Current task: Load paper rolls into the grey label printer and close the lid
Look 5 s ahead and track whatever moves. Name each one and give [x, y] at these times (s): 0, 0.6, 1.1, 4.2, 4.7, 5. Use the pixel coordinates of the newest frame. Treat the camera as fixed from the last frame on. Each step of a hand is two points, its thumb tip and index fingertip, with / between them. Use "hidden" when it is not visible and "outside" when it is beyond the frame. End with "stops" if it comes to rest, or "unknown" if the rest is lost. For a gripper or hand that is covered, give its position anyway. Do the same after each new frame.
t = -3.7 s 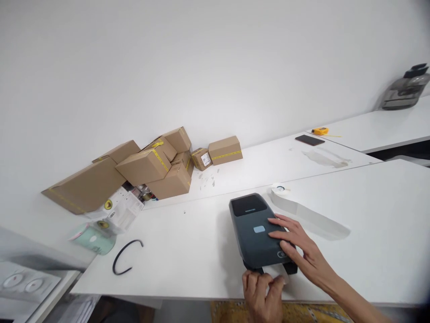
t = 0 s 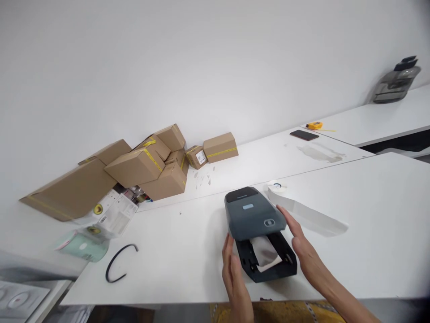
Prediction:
grey label printer: [259, 233] [256, 225] [255, 227] [247, 228] [251, 226] [250, 224]
small white paper roll: [263, 249] [263, 249] [250, 231] [279, 212] stops
large white label roll: [276, 191] [276, 191] [276, 191] [250, 221] [249, 225] [248, 223]
left hand: [230, 252]/[230, 237] [240, 216]/[228, 206] [239, 217]/[228, 206] [232, 216]/[232, 212] [234, 217]/[235, 213] [235, 217]/[235, 213]
right hand: [291, 236]/[280, 210] [243, 171]/[246, 157] [252, 223]/[249, 226] [262, 231]/[245, 215] [257, 238]/[240, 217] [250, 237]/[233, 210]

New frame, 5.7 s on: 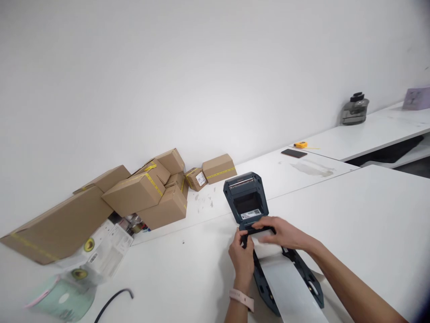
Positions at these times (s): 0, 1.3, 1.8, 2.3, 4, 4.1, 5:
grey label printer: [269, 249] [277, 260] [277, 259] [278, 257] [275, 257] [276, 259] [279, 253]
left hand: [248, 238]/[249, 233] [270, 279]/[248, 261] unknown
right hand: [259, 251]/[251, 233] [299, 270]/[288, 268] unknown

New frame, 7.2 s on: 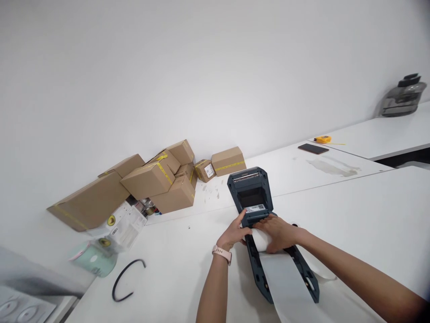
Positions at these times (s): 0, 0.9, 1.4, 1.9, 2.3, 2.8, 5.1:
grey label printer: [269, 238] [271, 241] [270, 239] [269, 238] [271, 239] [270, 240] [273, 252]
small white paper roll: [295, 227] [295, 227] [295, 227] [295, 227] [294, 229] [276, 235] hidden
large white label roll: hidden hidden [316, 216] [293, 209] stops
left hand: [253, 232]/[245, 209] [253, 230]/[246, 213] [254, 229]/[247, 214] [252, 227]/[247, 214] [253, 228]/[246, 214] [253, 229]/[245, 214] [296, 316]/[276, 286]

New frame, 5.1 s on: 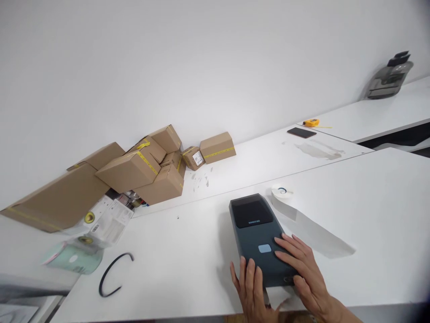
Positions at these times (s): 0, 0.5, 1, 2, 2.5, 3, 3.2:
grey label printer: [261, 240] [261, 238] [262, 241] [263, 237] [259, 229] stops
left hand: [281, 298]/[262, 273] [272, 296]/[259, 274] [279, 290]/[286, 310] [233, 286]/[239, 274] [239, 217]/[229, 208] [241, 217]/[228, 204] [240, 218]/[228, 201]
right hand: [293, 274]/[276, 254] [298, 278]/[277, 256] [300, 285]/[279, 256] [305, 266]/[291, 237] [267, 196]/[267, 176] [250, 211]/[247, 214] [254, 225]/[251, 228]

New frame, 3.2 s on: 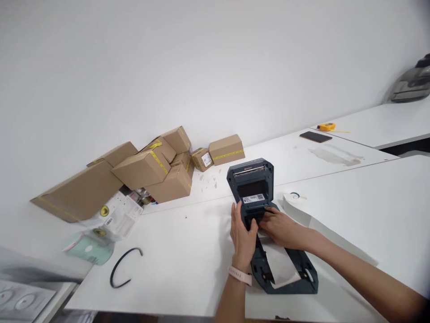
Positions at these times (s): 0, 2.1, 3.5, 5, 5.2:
grey label printer: [269, 231] [272, 230] [264, 231] [277, 250] [278, 251]
small white paper roll: [266, 233] [307, 221] stops
large white label roll: [294, 201] [294, 201] [265, 230] hidden hidden
left hand: [252, 221]/[239, 202] [253, 218]/[235, 201] [246, 220]/[251, 218] [303, 317]/outside [304, 320]/outside
right hand: [266, 229]/[262, 232] [318, 205]/[309, 196] [270, 245]/[253, 224] [301, 262]/[281, 252] [303, 269]/[284, 253]

